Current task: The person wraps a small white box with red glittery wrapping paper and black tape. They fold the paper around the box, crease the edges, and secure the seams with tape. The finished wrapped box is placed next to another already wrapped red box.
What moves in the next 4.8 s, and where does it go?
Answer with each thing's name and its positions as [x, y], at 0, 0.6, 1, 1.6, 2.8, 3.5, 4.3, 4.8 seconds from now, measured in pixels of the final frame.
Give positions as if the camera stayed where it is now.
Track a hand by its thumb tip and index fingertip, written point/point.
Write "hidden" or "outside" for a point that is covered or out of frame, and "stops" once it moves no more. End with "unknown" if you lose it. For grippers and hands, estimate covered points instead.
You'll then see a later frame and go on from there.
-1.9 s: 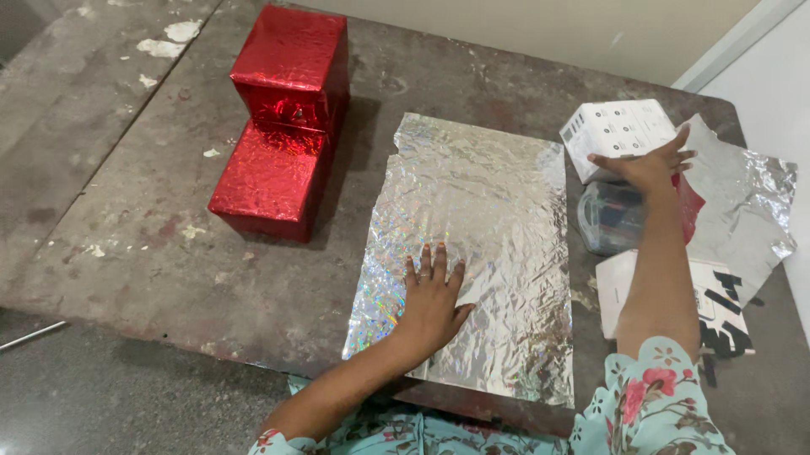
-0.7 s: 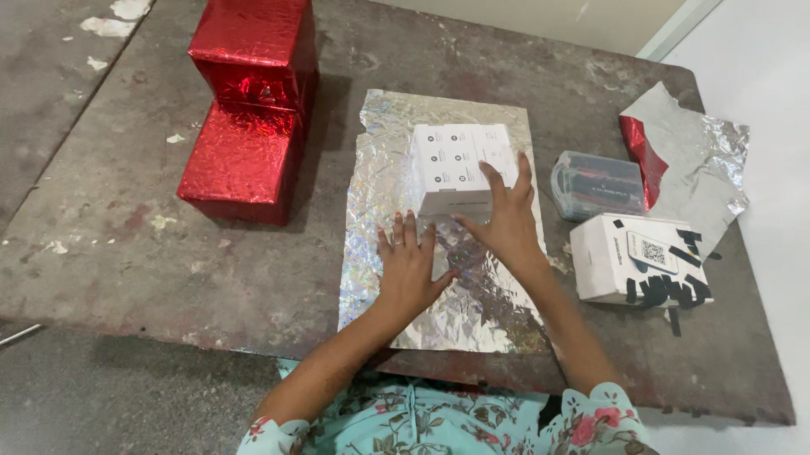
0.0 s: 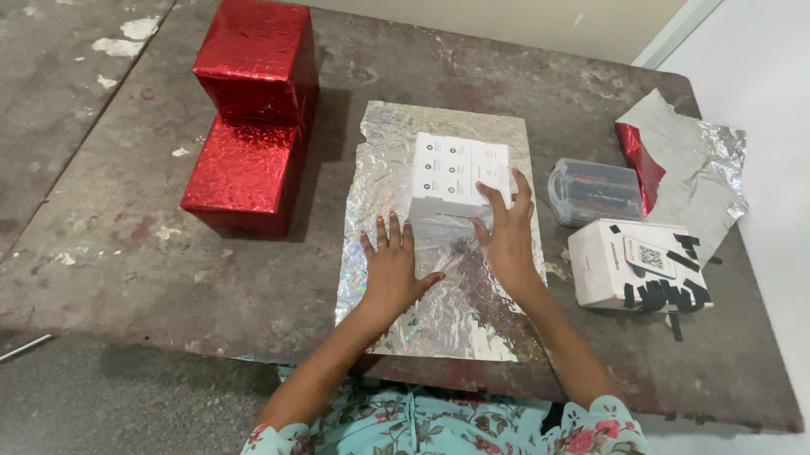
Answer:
small white box with printed icons: [458, 176] [463, 177] [463, 177] [463, 177] [467, 184] [480, 197] stops
red and silver wrapping paper sheet: [439, 235] [439, 235] [448, 235] [450, 237] [447, 249] [454, 252] stops
left hand: [442, 279]/[402, 223] [383, 162]/[390, 134] [407, 137]/[402, 105] [415, 129]/[403, 114] [439, 138]/[443, 139] [438, 167]/[451, 156] [441, 178]/[445, 174] [433, 181]/[442, 171]
right hand: [473, 223]/[482, 185] [461, 226]/[470, 184] [459, 224]/[464, 187] [460, 225]/[464, 190] [467, 223]/[463, 192] [512, 166]/[519, 119] [559, 169]/[555, 156] [553, 169]/[548, 154]

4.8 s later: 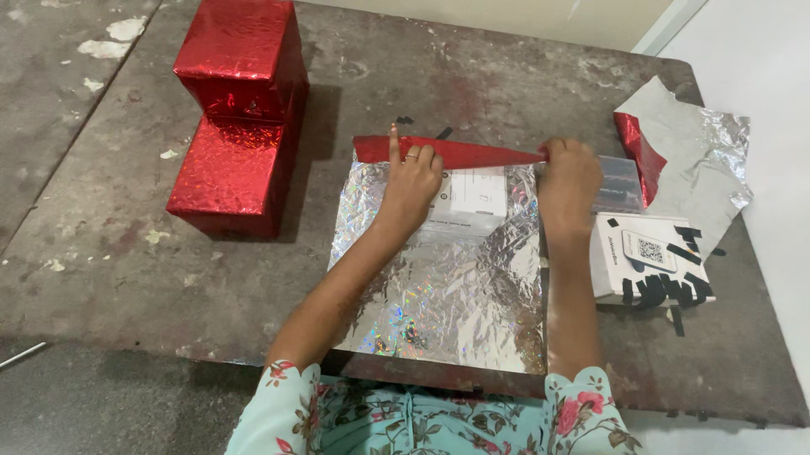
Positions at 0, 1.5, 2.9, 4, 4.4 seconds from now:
left hand: [421, 177]/[430, 166] [425, 174]/[430, 165] [453, 219]/[438, 166] [455, 221]/[443, 174] [455, 224]/[444, 176]
right hand: [545, 160]/[539, 145] [521, 202]/[514, 187] [461, 225]/[460, 175] [507, 227]/[501, 200] [724, 260]/[731, 261]

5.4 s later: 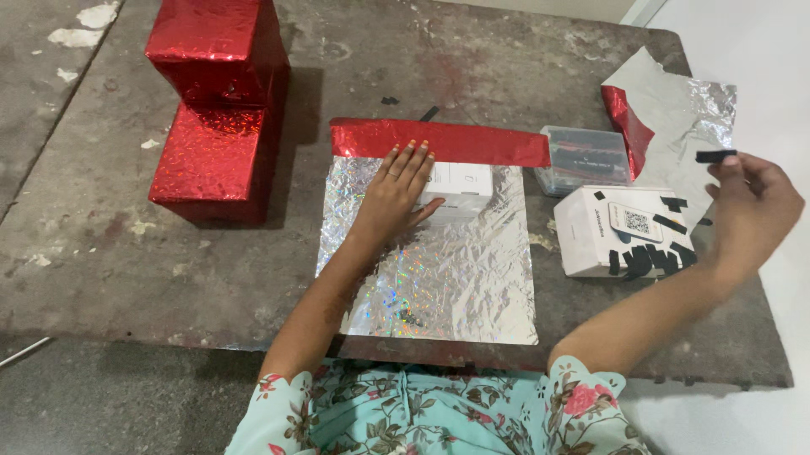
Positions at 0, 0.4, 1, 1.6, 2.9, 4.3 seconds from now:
strip of black tape: [715, 157] [474, 165] [442, 163] stops
left hand: [442, 199]/[429, 153] [442, 201]/[428, 155] [442, 201]/[428, 150] [442, 200]/[427, 152] [440, 201]/[442, 163] [339, 142]/[323, 116]
right hand: [724, 166]/[727, 160] [482, 156]/[482, 152] [443, 154]/[449, 147] [460, 154]/[444, 144] [491, 182]/[461, 165] [437, 204]/[435, 168]

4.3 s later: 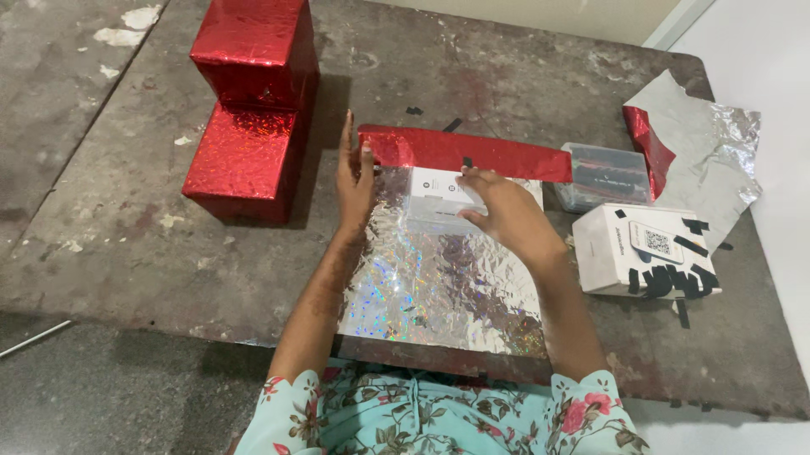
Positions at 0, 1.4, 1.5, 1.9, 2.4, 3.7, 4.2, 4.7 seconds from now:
red and silver wrapping paper sheet: [448, 240] [447, 236] [447, 235] [450, 227] [457, 205] [464, 179] [455, 181] [456, 182]
left hand: [368, 150]/[354, 125] [487, 300]/[509, 284] [489, 296]/[509, 283] [488, 228]/[495, 228] [486, 255]/[471, 211] [380, 144]/[353, 154] [350, 147]/[342, 159] [477, 224]/[471, 181]
right hand: [461, 215]/[460, 179] [512, 173]/[610, 105] [508, 177]/[603, 99] [517, 272]/[521, 166] [536, 214]/[529, 198] [564, 165]/[568, 155] stops

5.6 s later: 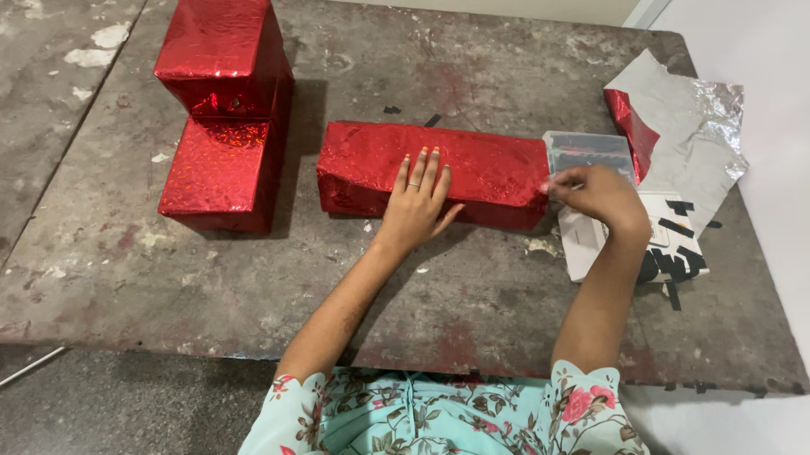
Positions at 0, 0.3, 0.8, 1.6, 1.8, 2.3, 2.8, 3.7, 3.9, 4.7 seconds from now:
red and silver wrapping paper sheet: [434, 172] [432, 171] [431, 169] [434, 185] [434, 184] [433, 184] [427, 187] stops
left hand: [461, 207]/[444, 166] [450, 198]/[443, 165] [436, 162]/[430, 136] [438, 154]/[427, 138] [434, 149]/[427, 139] [439, 196]/[438, 173] [455, 222]/[440, 185] [464, 234]/[445, 181] stops
right hand: [551, 189]/[556, 186] [490, 179]/[484, 170] [460, 188]/[462, 181] [462, 189]/[448, 158] [462, 179]/[447, 152] [459, 178]/[448, 155] [456, 174]/[452, 139] [474, 172]/[446, 139] [538, 153]/[529, 117] [694, 206]/[703, 210]

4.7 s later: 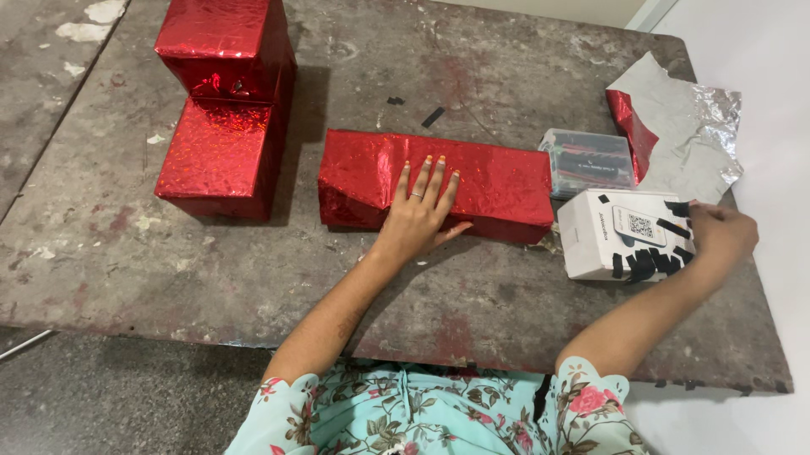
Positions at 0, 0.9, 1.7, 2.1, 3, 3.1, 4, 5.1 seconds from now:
red and silver wrapping paper sheet: [435, 183] [434, 185] [433, 179] [432, 182] [431, 183] [429, 184] [431, 174] [434, 158]
strip of black tape: [678, 209] [466, 154] [445, 142] [446, 145] [443, 147] [443, 147] [427, 136] [408, 133]
left hand: [469, 226]/[453, 173] [470, 227]/[453, 173] [468, 224]/[451, 172] [468, 225]/[451, 172] [466, 220]/[451, 166] [456, 209]/[437, 156] [406, 167]/[383, 158] [399, 185]/[407, 151]
right hand: [694, 205]/[703, 210] [467, 152]/[470, 141] [453, 144]/[460, 127] [450, 158]/[450, 141] [470, 147]/[469, 126] [486, 147]/[481, 136] [485, 206]/[487, 188] [475, 173]/[467, 143]

